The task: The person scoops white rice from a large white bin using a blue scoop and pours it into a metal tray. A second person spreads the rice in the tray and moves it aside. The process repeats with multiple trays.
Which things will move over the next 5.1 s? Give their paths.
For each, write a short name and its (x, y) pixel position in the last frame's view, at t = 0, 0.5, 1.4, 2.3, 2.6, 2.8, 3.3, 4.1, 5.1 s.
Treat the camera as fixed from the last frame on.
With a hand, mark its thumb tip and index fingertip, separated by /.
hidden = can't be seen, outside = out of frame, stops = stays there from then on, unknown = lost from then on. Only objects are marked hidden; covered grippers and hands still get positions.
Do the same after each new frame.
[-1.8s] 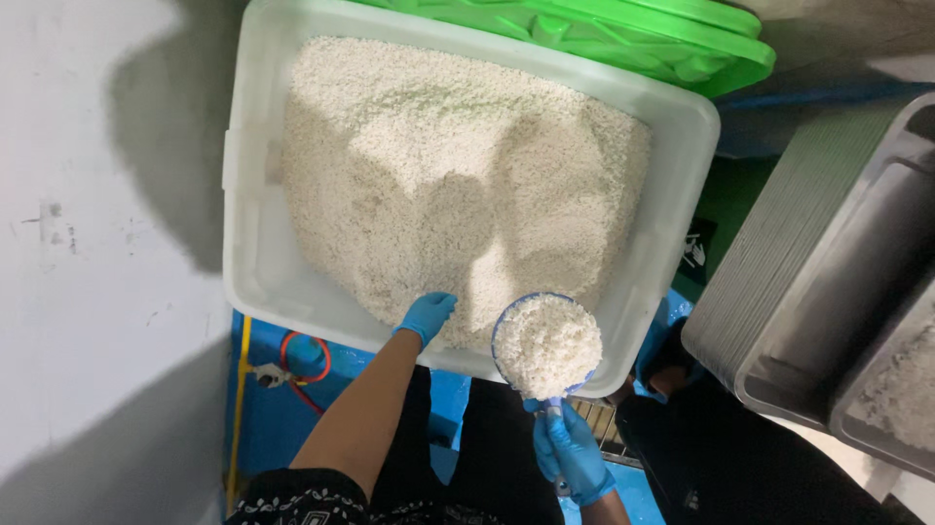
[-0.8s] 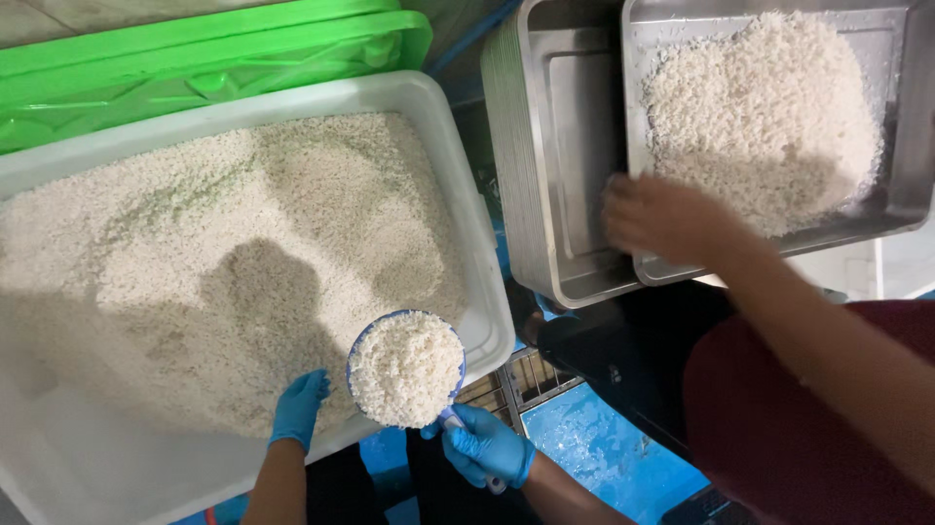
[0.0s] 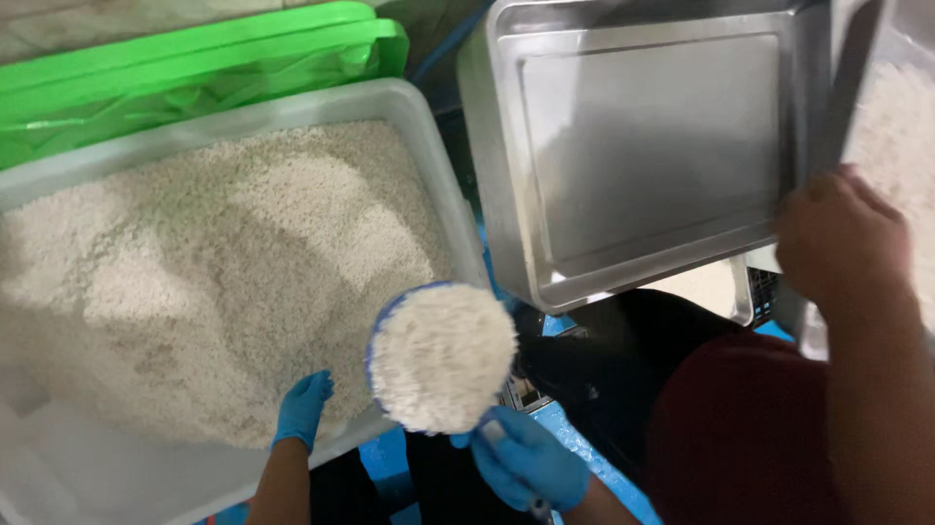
blue plastic scoop: (440, 359) (648, 148) (838, 121) (384, 243) (337, 332) (311, 345) (284, 385) (649, 215) (714, 165)
left hand: (326, 365)/(333, 365) (330, 360)/(337, 361) (344, 369)/(326, 355) (147, 332)/(95, 329) (196, 347)/(184, 353) (206, 349)/(223, 346) (181, 371)/(222, 345) (317, 346)/(321, 344) (278, 336)/(258, 322)
right hand: (494, 422)/(468, 443) (610, 239)/(606, 225) (755, 174)/(788, 159) (370, 292)/(389, 279) (299, 375)/(316, 360) (284, 396)/(304, 404) (335, 411)/(331, 439) (606, 303)/(622, 287) (638, 275)/(704, 242)

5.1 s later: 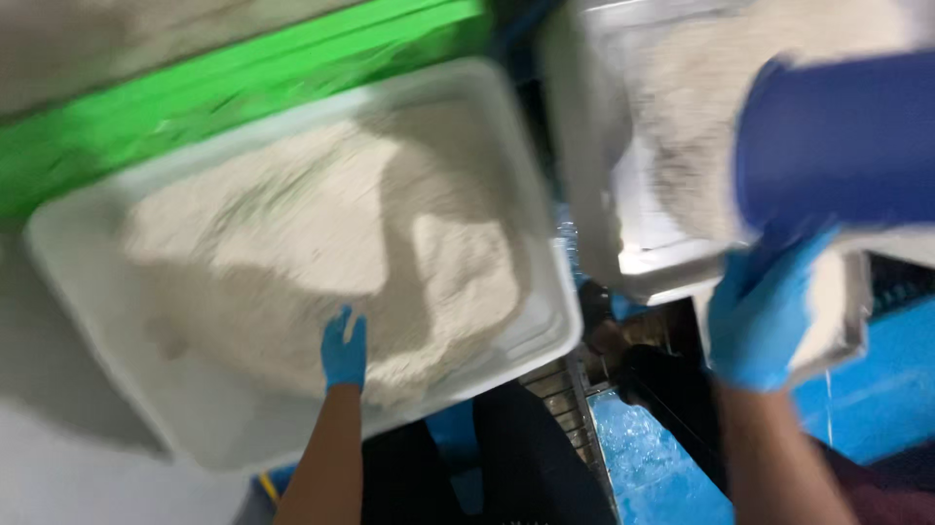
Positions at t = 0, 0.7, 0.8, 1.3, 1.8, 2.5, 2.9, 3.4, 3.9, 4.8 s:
blue plastic scoop: (840, 143) (388, 300) (368, 297) (381, 309) (670, 257) outside (458, 252) (420, 207) (367, 274) (496, 340)
left hand: (364, 310)/(347, 296) (270, 284)/(256, 283) (269, 277)/(274, 277) (299, 320)/(320, 307) (372, 324)/(363, 310) (419, 307)/(416, 303) (369, 306)/(361, 299) (230, 236)/(195, 221) (294, 259)/(297, 257) (390, 301)/(388, 287)
right hand: (733, 266)/(820, 232) (348, 326)/(361, 332) (327, 330)/(340, 332) (408, 356)/(401, 364) (669, 361)/(634, 355) (920, 164)/outside (465, 302)/(472, 270) (384, 241)/(407, 230) (355, 304)/(358, 322) (563, 399)/(522, 414)

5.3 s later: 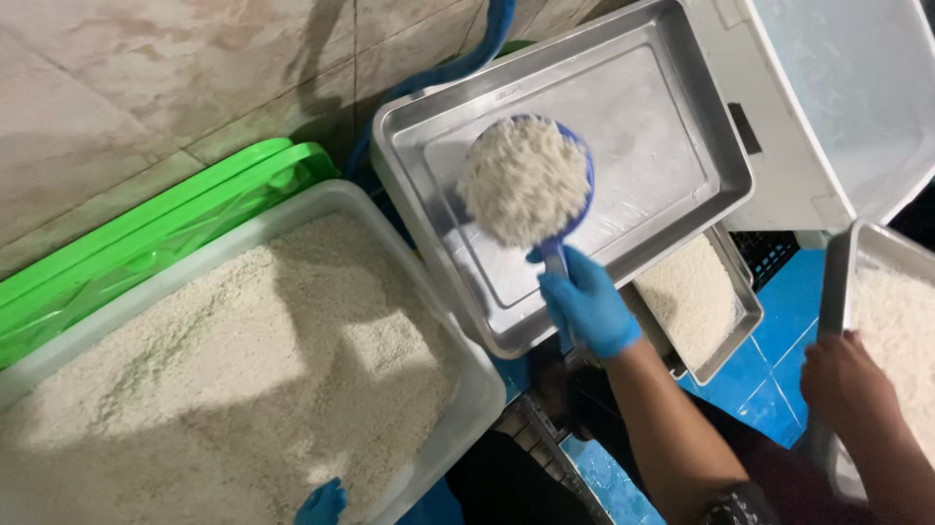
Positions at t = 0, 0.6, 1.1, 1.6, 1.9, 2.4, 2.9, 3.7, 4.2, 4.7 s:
blue plastic scoop: (529, 181) (640, 83) (634, 120) (433, 364) (328, 416) (283, 465) (312, 488) (639, 168) (714, 120) (486, 255)
left hand: (339, 460)/(347, 458) (360, 423)/(359, 418) (306, 450)/(301, 465) (232, 490)/(175, 507) (196, 453)/(160, 461) (226, 472)/(216, 451) (212, 479)/(185, 455) (380, 434)/(383, 428) (325, 450)/(318, 447) (266, 480)/(237, 485)
right hand: (548, 279)/(537, 265) (619, 157)/(636, 134) (584, 224)/(622, 188) (422, 408)/(429, 390) (296, 461)/(315, 453) (300, 483)/(304, 512) (385, 505)/outside (628, 257)/(636, 245) (673, 205)/(690, 174) (472, 350)/(482, 327)

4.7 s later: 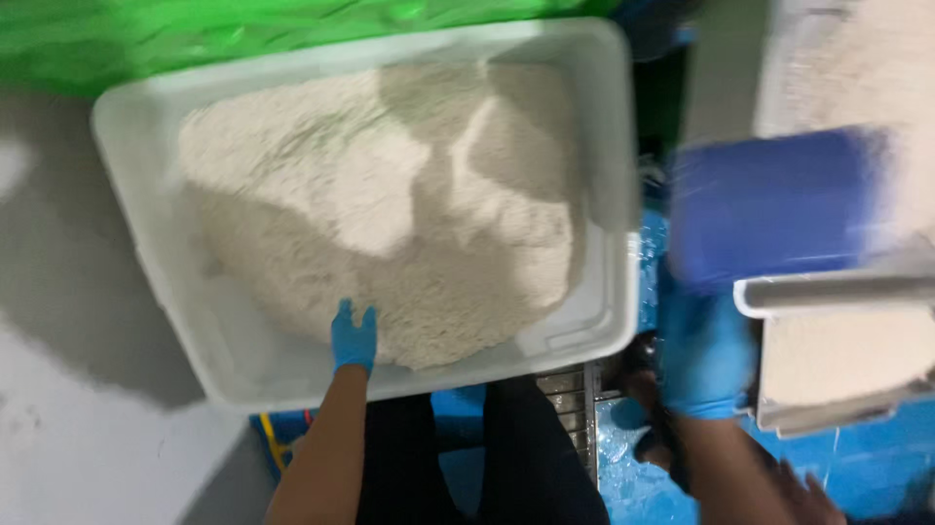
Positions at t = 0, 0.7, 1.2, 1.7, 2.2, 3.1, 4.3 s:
blue plastic scoop: (774, 204) (432, 246) (453, 280) outside outside (573, 283) (433, 311)
left hand: (376, 297)/(347, 287) (331, 193)/(335, 193) (361, 273)/(370, 276) (439, 306)/(423, 297) (460, 307)/(448, 298) (345, 299)/(307, 279) (407, 302)/(385, 277)
right hand: (676, 295)/(703, 279) (392, 275)/(403, 284) (470, 338)/(463, 336) (905, 374)/(871, 355) outside (536, 307)/(554, 289) (456, 347)/(454, 361)

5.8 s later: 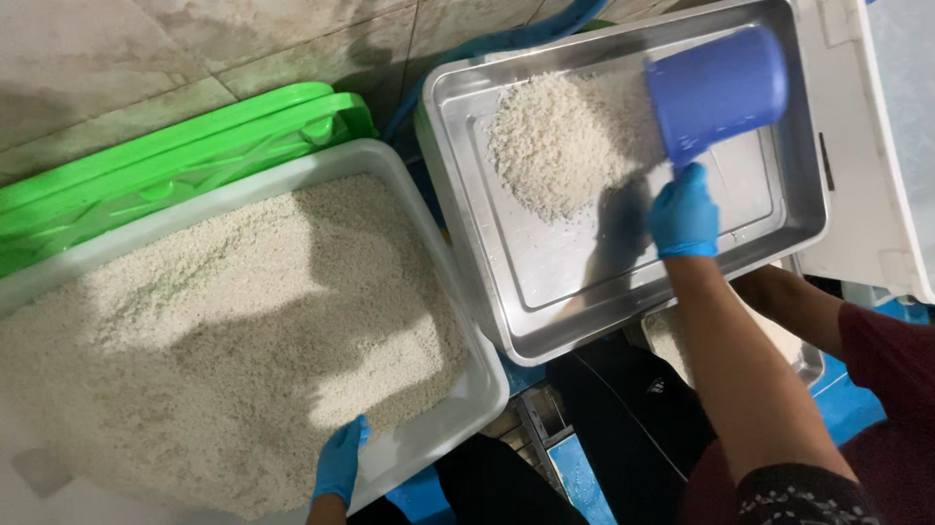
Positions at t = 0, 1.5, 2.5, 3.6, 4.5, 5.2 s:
blue plastic scoop: (714, 92) (303, 381) (413, 427) (833, 154) (257, 353) (333, 407)
left hand: (358, 413)/(367, 412) (201, 393)/(204, 391) (274, 427)/(288, 424) (313, 400)/(307, 391) (149, 354)/(177, 346) (250, 428)/(250, 417)
right hand: (669, 177)/(684, 165) (267, 430)/(294, 427) (497, 496)/(464, 509) (739, 233)/(786, 207) (216, 396)/(238, 389) (374, 485)/(368, 478)

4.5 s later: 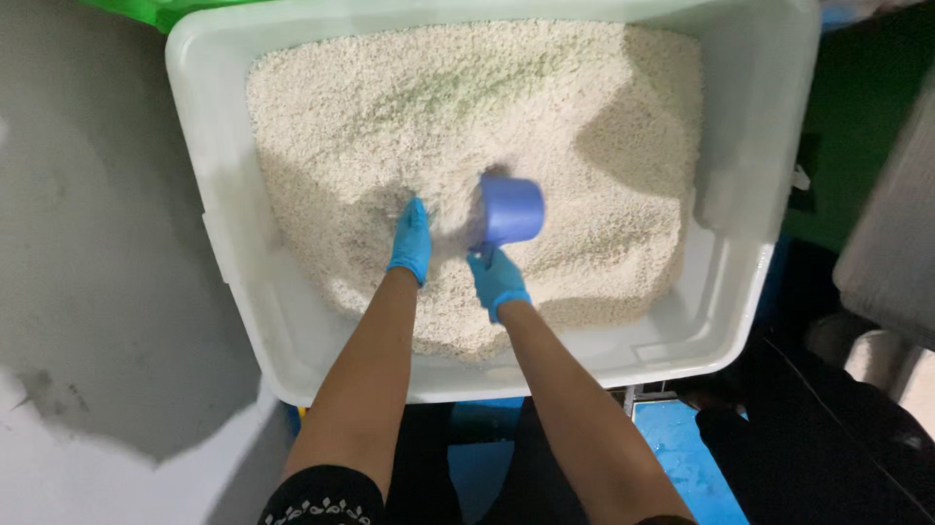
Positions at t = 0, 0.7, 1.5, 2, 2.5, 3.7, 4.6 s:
blue plastic scoop: (508, 211) (645, 315) outside (622, 225) (553, 92) (873, 350) outside
left hand: (420, 166)/(423, 168) (467, 284)/(455, 270) (571, 305)/(561, 299) (511, 284)/(509, 287) (423, 72)/(391, 52) (477, 295)/(480, 298) (576, 285)/(569, 282)
right hand: (459, 239)/(470, 240) (682, 420)/(643, 402) outside (610, 281)/(616, 259) (504, 145)/(527, 139) outside/(861, 462) outside

